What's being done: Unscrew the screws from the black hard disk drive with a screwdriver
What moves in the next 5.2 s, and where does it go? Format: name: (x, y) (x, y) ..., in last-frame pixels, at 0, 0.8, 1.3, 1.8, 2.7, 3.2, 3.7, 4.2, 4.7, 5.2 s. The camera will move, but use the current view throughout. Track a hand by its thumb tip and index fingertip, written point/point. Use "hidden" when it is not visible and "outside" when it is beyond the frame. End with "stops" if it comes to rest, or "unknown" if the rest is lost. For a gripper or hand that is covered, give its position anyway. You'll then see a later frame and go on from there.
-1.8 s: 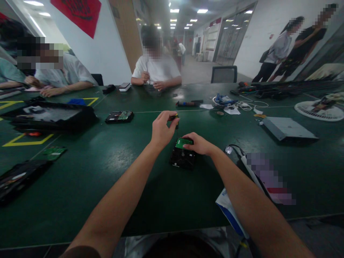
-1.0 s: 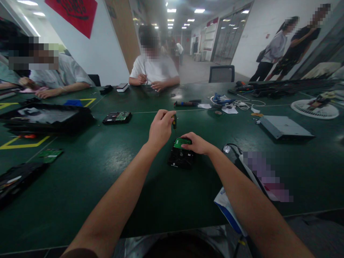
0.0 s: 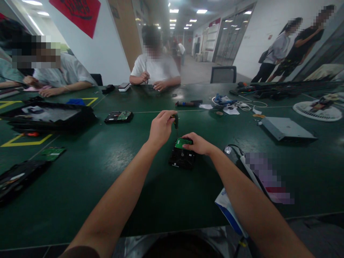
black and yellow screwdriver: (176, 121) (176, 120) (175, 121) (173, 119) (170, 117) hidden hidden hidden hidden hidden
black hard drive with green circuit board: (182, 154) (183, 154) (182, 154) (182, 154) (183, 153) (183, 153) (187, 150) (151, 152) (113, 159) (113, 159)
black hard drive without circuit board: (20, 181) (20, 181) (20, 181) (20, 181) (20, 181) (20, 181) (20, 181) (20, 181) (20, 181) (43, 170)
left hand: (173, 119)/(178, 113) (179, 120)/(177, 114) (174, 119)/(177, 113) (177, 121)/(176, 114) (173, 118)/(174, 110) (177, 131)/(173, 130) (196, 160)/(180, 141) (158, 159)/(145, 148) (71, 153)/(41, 157) unknown
right hand: (184, 146)/(181, 138) (183, 146)/(181, 139) (183, 146)/(181, 139) (183, 146)/(181, 138) (183, 143)/(182, 137) (188, 131)/(189, 128) (208, 144)/(212, 133) (229, 149)/(238, 142) (183, 146)/(184, 138) (174, 152)/(175, 144)

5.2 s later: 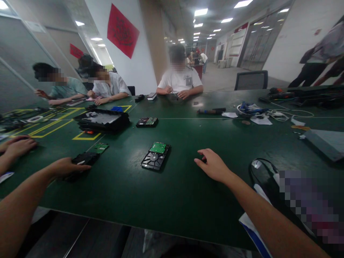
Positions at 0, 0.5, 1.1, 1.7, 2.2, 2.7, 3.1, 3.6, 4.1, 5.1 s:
black and yellow screwdriver: hidden (168, 147) (184, 146) (201, 146) (201, 147) (201, 148) (202, 151) (202, 153) (202, 151) (203, 147)
black hard drive without circuit board: (97, 160) (109, 155) (174, 137) (191, 150) (190, 150) (190, 151) (190, 155) (192, 160) (193, 161) (186, 157)
small green circuit board: (100, 148) (100, 148) (100, 148) (100, 148) (105, 145) (128, 139) (144, 135) (184, 136) (188, 137) (195, 140)
right hand: (196, 158)/(196, 151) (163, 149)/(167, 141) (173, 152)/(173, 148) (198, 145)/(200, 140) (198, 145)/(199, 140) (199, 149)/(199, 143) (199, 152)/(198, 145) (199, 155)/(197, 148) (204, 140)/(206, 135) (208, 149)/(202, 141)

